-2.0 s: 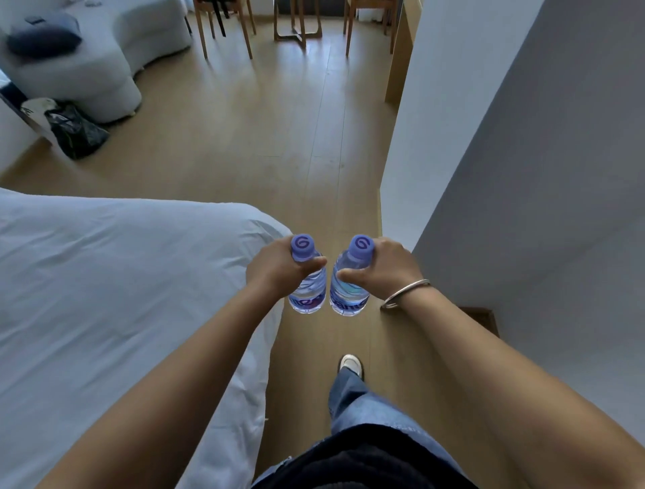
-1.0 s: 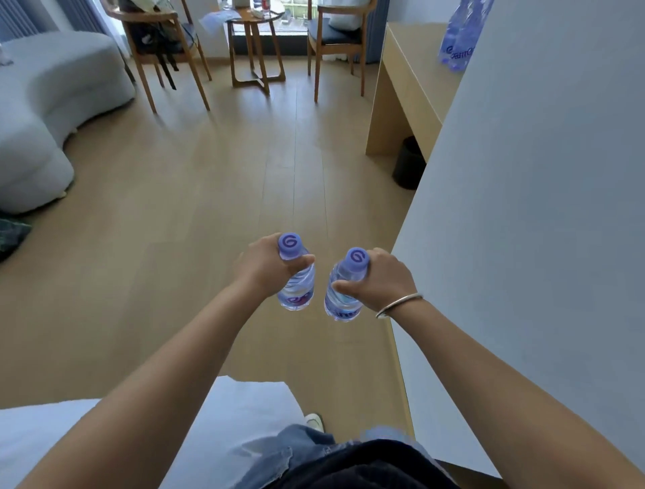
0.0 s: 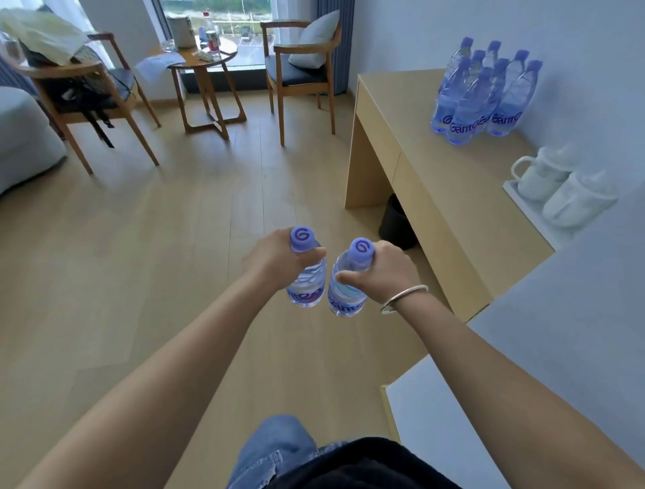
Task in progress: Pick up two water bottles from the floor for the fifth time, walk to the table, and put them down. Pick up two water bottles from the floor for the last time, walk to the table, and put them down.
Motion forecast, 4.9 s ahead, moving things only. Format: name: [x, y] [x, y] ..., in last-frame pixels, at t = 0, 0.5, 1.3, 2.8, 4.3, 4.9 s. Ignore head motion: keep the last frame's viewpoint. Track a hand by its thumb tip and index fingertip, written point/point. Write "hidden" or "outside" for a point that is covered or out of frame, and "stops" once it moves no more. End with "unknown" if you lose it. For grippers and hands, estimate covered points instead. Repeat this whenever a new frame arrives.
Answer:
clear water bottle with blue cap: [305, 269] [336, 151] [386, 68] [425, 69] hidden hidden
clear water bottle with blue cap: [350, 279] [365, 167] [405, 78] [422, 73] hidden hidden
left hand: [322, 248]/[313, 254] [351, 139]/[341, 142] [399, 55]/[392, 61] [442, 59]/[432, 62] [357, 195]/[367, 191] [371, 328]/[389, 335]
right hand: [336, 273]/[363, 273] [359, 160]/[375, 165] [404, 73]/[414, 75] [421, 71]/[436, 62] [332, 197]/[345, 214] [337, 318]/[344, 346]

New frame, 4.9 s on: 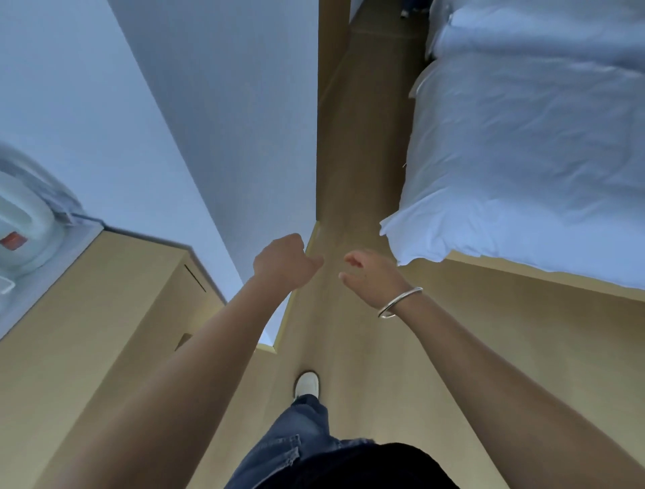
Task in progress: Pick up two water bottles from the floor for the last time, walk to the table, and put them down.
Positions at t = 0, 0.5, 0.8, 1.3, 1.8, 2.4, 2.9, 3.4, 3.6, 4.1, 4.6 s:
left hand: [317, 252]/[303, 249] [316, 180]/[312, 176] [339, 149]/[330, 147] [372, 99]/[365, 102] [380, 60]/[371, 64] [379, 29]/[373, 33] [396, 1]/[391, 5] outside outside outside outside
right hand: [341, 271]/[342, 256] [343, 187]/[348, 185] [357, 155]/[360, 156] [393, 101]/[395, 102] [393, 67]/[394, 71] [397, 33]/[399, 34] [423, 3]/[425, 8] outside outside outside outside

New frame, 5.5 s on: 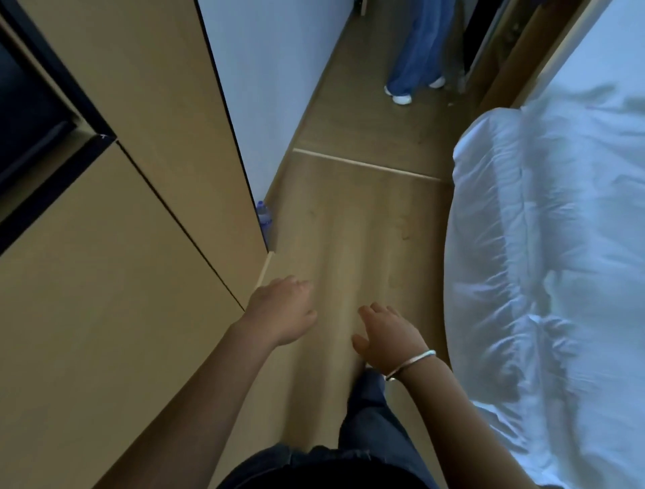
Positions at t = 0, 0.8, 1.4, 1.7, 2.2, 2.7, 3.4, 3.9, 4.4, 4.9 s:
clear water bottle with blue cap: hidden [258, 233] [258, 233] [258, 233] [258, 233] [257, 233] [268, 228] [294, 200] [321, 155] [365, 239]
clear water bottle with blue cap: [264, 217] [264, 217] [264, 217] [264, 217] [264, 217] [263, 216] [272, 218] [295, 192] [309, 151] [332, 227]
left hand: [315, 303]/[308, 286] [325, 156]/[312, 152] [293, 118]/[278, 118] [285, 135]/[273, 138] [270, 212]/[253, 212] [261, 223]/[251, 234] [270, 221]/[263, 227] [296, 191]/[286, 199] [319, 141]/[313, 152] [359, 225]/[358, 236]
right hand: [352, 330]/[357, 312] [361, 156]/[357, 155] [315, 108]/[308, 110] [301, 126]/[294, 127] [279, 194]/[271, 193] [267, 212]/[258, 205] [272, 214]/[267, 212] [297, 185]/[285, 183] [317, 135]/[300, 138] [351, 201]/[334, 223]

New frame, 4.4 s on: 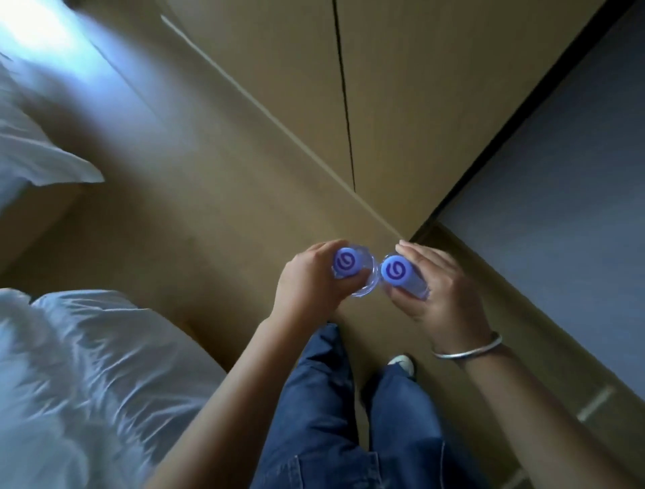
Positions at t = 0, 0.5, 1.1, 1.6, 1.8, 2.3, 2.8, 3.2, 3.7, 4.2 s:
clear water bottle with blue cap: [354, 268] [103, 176] outside outside outside outside outside outside outside outside
clear water bottle with blue cap: [403, 276] [132, 157] outside outside outside outside outside outside outside outside
left hand: [367, 270]/[354, 249] [94, 161]/[85, 151] outside outside outside outside outside outside outside outside
right hand: [388, 280]/[400, 246] [86, 141]/[122, 137] outside outside outside outside outside outside outside outside

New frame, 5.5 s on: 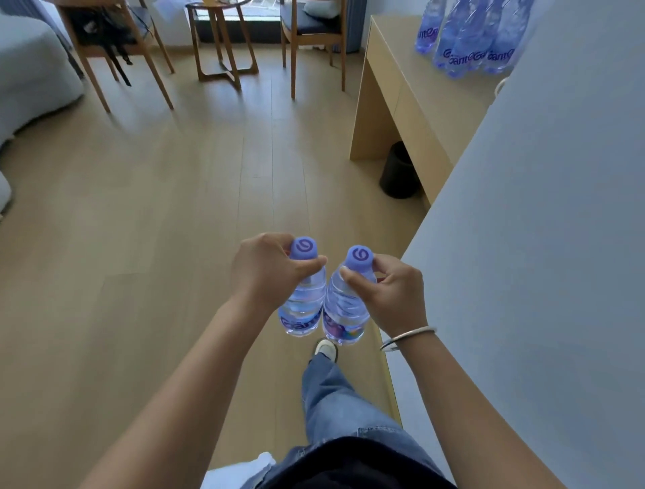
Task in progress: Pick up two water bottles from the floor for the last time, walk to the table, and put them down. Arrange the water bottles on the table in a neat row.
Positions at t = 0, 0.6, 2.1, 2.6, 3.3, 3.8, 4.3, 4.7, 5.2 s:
clear water bottle with blue cap: [302, 288] [312, 106] outside stops
clear water bottle with blue cap: [348, 296] [344, 127] [430, 25] stops
left hand: [324, 253]/[294, 266] [321, 85]/[293, 87] outside outside outside/[411, 3] [417, 12]/[418, 16] [417, 22]/[426, 24] outside outside
right hand: [345, 265]/[363, 279] [341, 96]/[352, 110] [435, 4]/[439, 12] [434, 6]/[441, 5] outside outside outside outside outside

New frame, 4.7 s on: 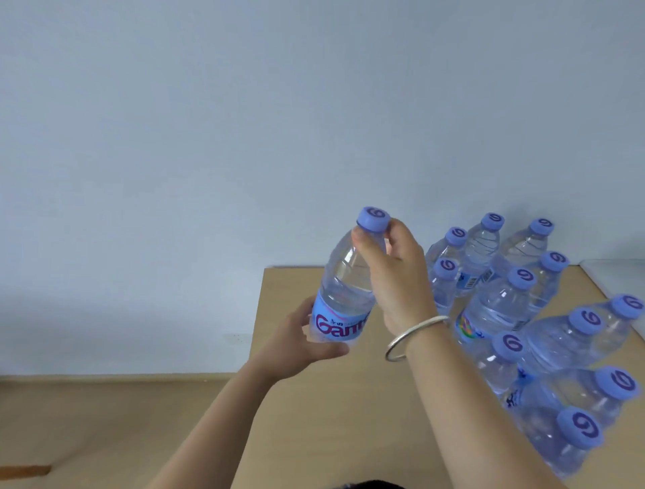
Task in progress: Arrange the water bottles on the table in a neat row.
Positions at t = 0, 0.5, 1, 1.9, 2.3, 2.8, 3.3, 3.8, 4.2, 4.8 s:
clear water bottle with blue cap: [349, 279] [291, 263] [285, 248] [278, 250] stops
clear water bottle with blue cap: [440, 287] [440, 287] [440, 287] [440, 287] [440, 287] [440, 287] [440, 287] [426, 301] [416, 301] [353, 258]
left hand: [349, 347]/[338, 302] [274, 343]/[310, 322] [297, 329]/[304, 306] [294, 296]/[275, 275] [294, 282]/[271, 266] [297, 281]/[273, 264] [325, 335]/[297, 292] [394, 374]/[374, 313] [377, 355]/[359, 300] [350, 333]/[337, 299]
right hand: [353, 224]/[357, 224] [293, 200]/[284, 195] [282, 187]/[274, 194] [272, 236]/[271, 226] [272, 233]/[270, 225] [272, 231]/[282, 217] [368, 230]/[369, 222] [414, 279]/[444, 276] [407, 273]/[435, 273] [349, 212]/[369, 209]

